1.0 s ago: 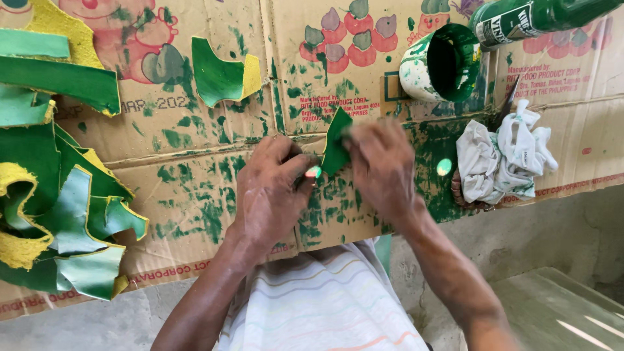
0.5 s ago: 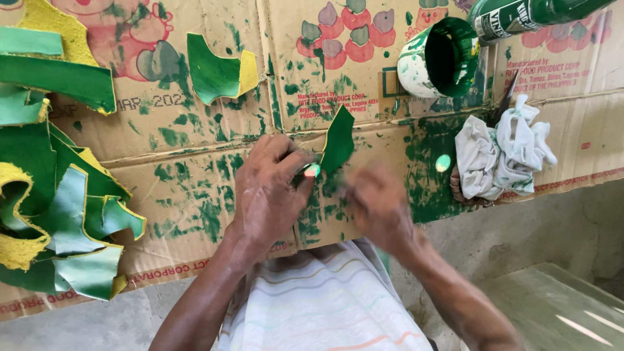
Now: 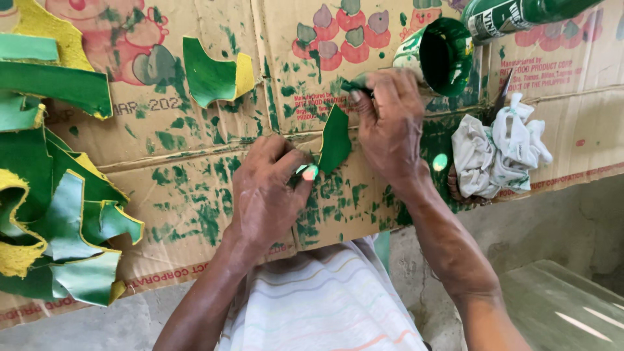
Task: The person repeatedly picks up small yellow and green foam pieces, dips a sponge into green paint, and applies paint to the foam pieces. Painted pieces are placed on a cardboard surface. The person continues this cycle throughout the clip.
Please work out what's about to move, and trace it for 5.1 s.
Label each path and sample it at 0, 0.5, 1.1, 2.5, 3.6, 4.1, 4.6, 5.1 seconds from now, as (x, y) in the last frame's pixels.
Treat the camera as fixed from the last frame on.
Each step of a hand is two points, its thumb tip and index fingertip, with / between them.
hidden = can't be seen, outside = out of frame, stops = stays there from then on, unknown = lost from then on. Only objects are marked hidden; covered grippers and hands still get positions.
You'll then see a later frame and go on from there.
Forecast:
green painted foam piece: (334, 141) (337, 136) (335, 140) (326, 44) outside outside outside hidden
small green paint-soaked sponge: (354, 86) (347, 141) (340, 200) (379, 137) (363, 108) (359, 106) (355, 103) (356, 108)
left hand: (308, 176)/(307, 162) (302, 168)/(303, 154) (307, 173)/(305, 157) (286, 93)/(301, 33) (304, 24)/outside (282, 9)/outside outside outside
right hand: (354, 96)/(363, 89) (338, 184)/(329, 175) (345, 202)/(342, 191) (380, 146)/(386, 130) (365, 120)/(368, 102) (363, 118)/(368, 99) (359, 116)/(365, 100) (357, 118)/(363, 102)

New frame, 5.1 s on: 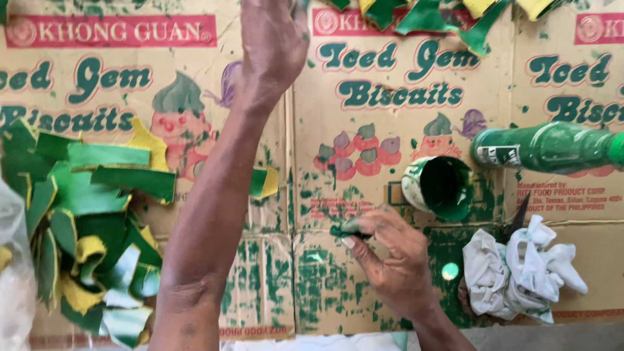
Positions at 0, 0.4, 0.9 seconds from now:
small green paint-soaked sponge: (343, 231) (345, 227) (400, 209)
left hand: (302, 6)/(294, 3) (241, 127)/(225, 130) outside
right hand: (344, 238)/(349, 227) (345, 233)/(350, 223) (400, 217)/(406, 210)

